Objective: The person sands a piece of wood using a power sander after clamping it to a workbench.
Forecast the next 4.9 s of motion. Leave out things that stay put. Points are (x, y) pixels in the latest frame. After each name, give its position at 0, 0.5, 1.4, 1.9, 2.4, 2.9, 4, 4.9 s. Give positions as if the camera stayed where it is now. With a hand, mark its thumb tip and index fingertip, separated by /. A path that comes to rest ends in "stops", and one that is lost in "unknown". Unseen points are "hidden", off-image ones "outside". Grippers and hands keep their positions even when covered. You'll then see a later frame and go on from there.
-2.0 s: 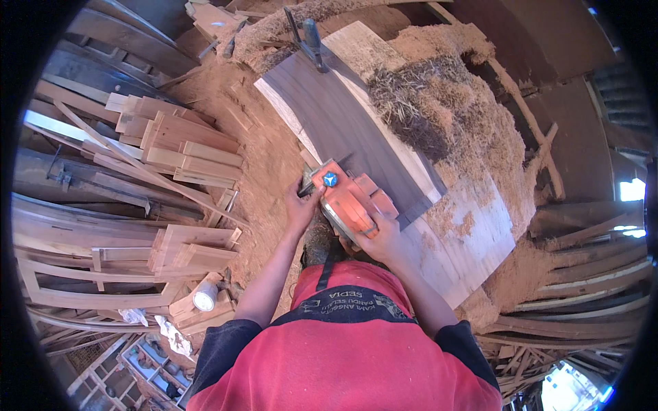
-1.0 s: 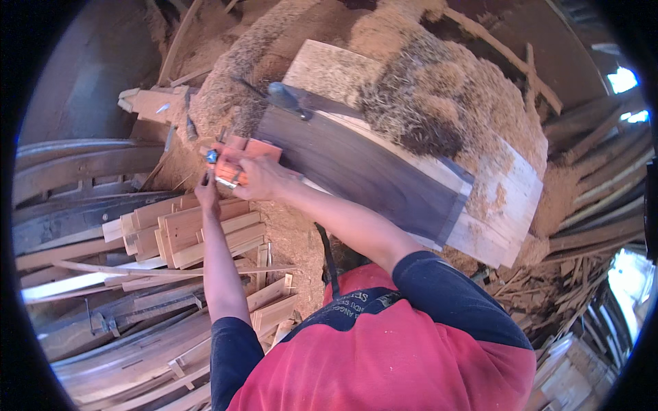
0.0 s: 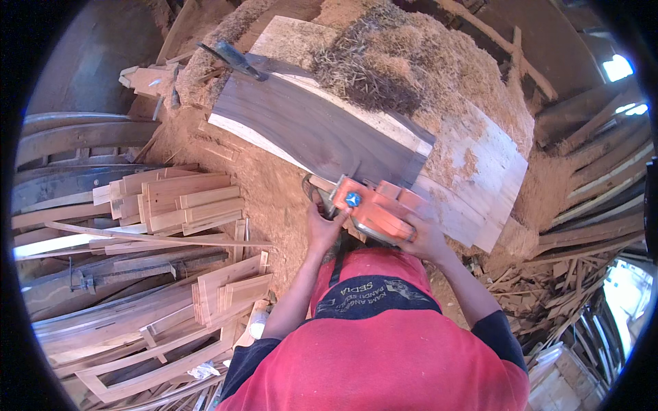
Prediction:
orange electric hand planer: (376, 210) (278, 157) (288, 163) (390, 216) (288, 164) (207, 129) (377, 211) (203, 128)
left hand: (350, 208)/(327, 201) (252, 158)/(242, 156) (257, 162)/(247, 160) (362, 217)/(336, 207) (264, 165)/(250, 164) (190, 135)/(186, 140) (351, 210)/(327, 204) (183, 136)/(180, 139)
right hand: (396, 241)/(400, 221) (283, 180)/(288, 163) (295, 184)/(301, 167) (410, 246)/(414, 230) (297, 188)/(300, 169) (202, 141)/(208, 130) (398, 241)/(400, 222) (196, 141)/(205, 132)

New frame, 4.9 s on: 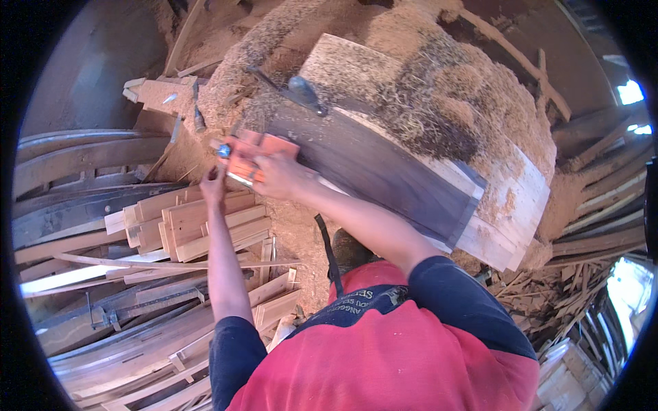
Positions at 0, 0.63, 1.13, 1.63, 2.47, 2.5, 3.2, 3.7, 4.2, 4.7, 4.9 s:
orange electric hand planer: (250, 158) (427, 245) (425, 246) (330, 194) (352, 203) (368, 213) (411, 230) (299, 164) (312, 164) (462, 259) (442, 246)
left hand: (222, 163)/(215, 164) (390, 242)/(371, 235) (400, 246)/(373, 237) (300, 193)/(279, 189) (307, 200)/(297, 196) (327, 210)/(315, 205) (387, 234)/(357, 226) (274, 166)/(253, 168) (276, 162)/(253, 162) (443, 262)/(410, 249) (419, 248)/(385, 234)
right hand: (254, 180)/(262, 169) (443, 274)/(446, 256) (444, 275)/(447, 257) (345, 224)/(346, 204) (369, 237)/(373, 221) (389, 248)/(393, 231) (437, 257)/(440, 249) (315, 185)/(317, 178) (318, 186)/(323, 174) (482, 277)/(484, 269) (463, 267)/(465, 258)

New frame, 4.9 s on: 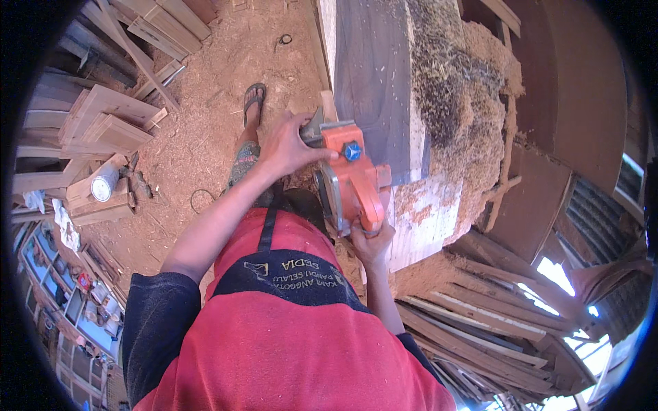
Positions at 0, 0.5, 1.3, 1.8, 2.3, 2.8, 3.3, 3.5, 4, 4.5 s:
orange electric hand planer: (355, 179) (338, 37) (341, 21) (359, 211) (342, 75) outside (348, 101) (357, 202) (350, 130) outside
left hand: (333, 158)/(310, 116) (312, 15)/(289, 1) outside (339, 193)/(317, 153) (316, 51)/(294, 25) outside (319, 70)/(300, 45) (337, 185)/(316, 141) (326, 104)/(302, 63) outside
right hand: (354, 221)/(362, 214) (337, 71)/(348, 70) (347, 34)/(353, 39) (361, 248)/(366, 243) (347, 120)/(353, 114) outside (348, 136)/(361, 128) (358, 242)/(365, 235) (353, 181)/(359, 173) outside

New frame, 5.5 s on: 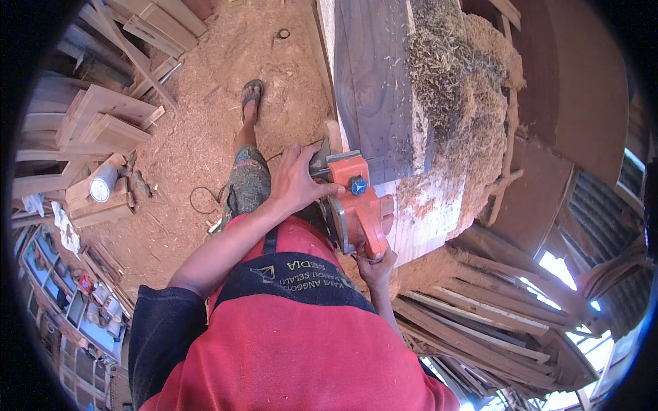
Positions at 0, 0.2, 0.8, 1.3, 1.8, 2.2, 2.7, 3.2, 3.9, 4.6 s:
orange electric hand planer: (359, 207) (356, 169) outside outside (357, 210) (348, 125) outside (344, 33) (353, 160) outside
left hand: (337, 188)/(316, 147) (334, 145)/(309, 106) outside outside (337, 191)/(317, 149) (321, 97)/(298, 61) outside outside (327, 136)/(305, 96) outside
right hand: (360, 246)/(367, 239) (355, 216)/(363, 207) outside outside (357, 248)/(366, 242) (345, 177)/(357, 169) outside (339, 50)/(356, 43) (351, 210)/(360, 201) outside

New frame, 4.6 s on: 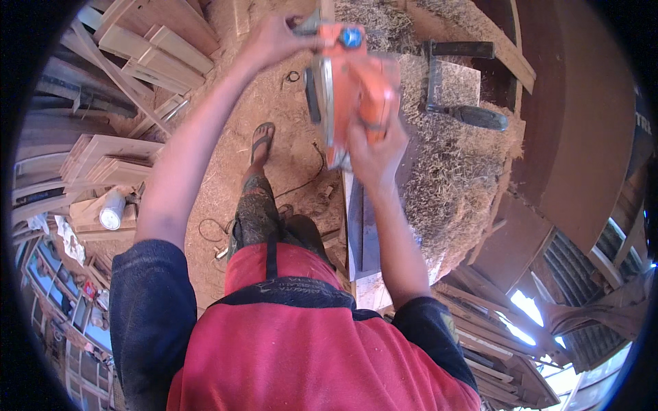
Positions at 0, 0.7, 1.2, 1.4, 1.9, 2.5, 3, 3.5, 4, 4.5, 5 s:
orange electric hand planer: (354, 89) (355, 283) (358, 247) (359, 205) (345, 75) (358, 286) (360, 221) (359, 74) (359, 259) (358, 266) (357, 144)
left hand: (326, 46)/(306, 17) (342, 274)/(326, 243) (341, 230)/(320, 192) (338, 179)/(316, 136) (325, 5)/outside (345, 282)/(328, 249) (341, 202)/(318, 154) (339, 18)/outside (344, 243)/(329, 202) (342, 253)/(323, 215) (338, 110)/(319, 67)
right hand: (357, 120)/(365, 105) (353, 309)/(359, 305) (353, 281)/(359, 275) (357, 247)/(364, 237) (355, 82)/(358, 81) (356, 311)/(361, 306) (357, 260)/(363, 250) (362, 96)/(373, 86) (356, 289)/(365, 280) (354, 295)/(360, 290) (357, 190)/(366, 181)

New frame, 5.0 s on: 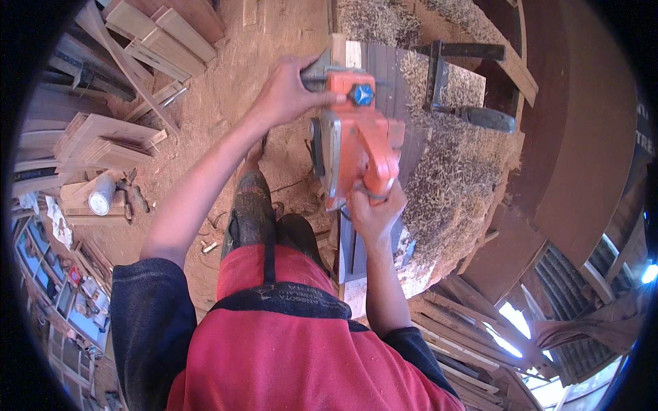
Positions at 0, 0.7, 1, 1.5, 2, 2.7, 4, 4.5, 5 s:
orange electric hand planer: (358, 138) (350, 229) (342, 293) (353, 181) (351, 103) (343, 266) (343, 290) (352, 152) (347, 114)
left hand: (341, 101)/(323, 57) (331, 193)/(316, 153) (332, 283)/(317, 250) (335, 138)/(312, 99) (332, 42)/(312, 22) (328, 249)/(312, 215) (331, 279)/(316, 247) (337, 110)/(316, 75) (337, 45)/(317, 29)
right hand: (355, 186)/(364, 178) (336, 266)/(357, 248) (333, 320)/(343, 312) (347, 225)/(358, 212) (348, 140)/(366, 125) (336, 301)/(345, 292) (337, 318)/(343, 313) (341, 198)/(355, 190) (348, 134)/(368, 123)

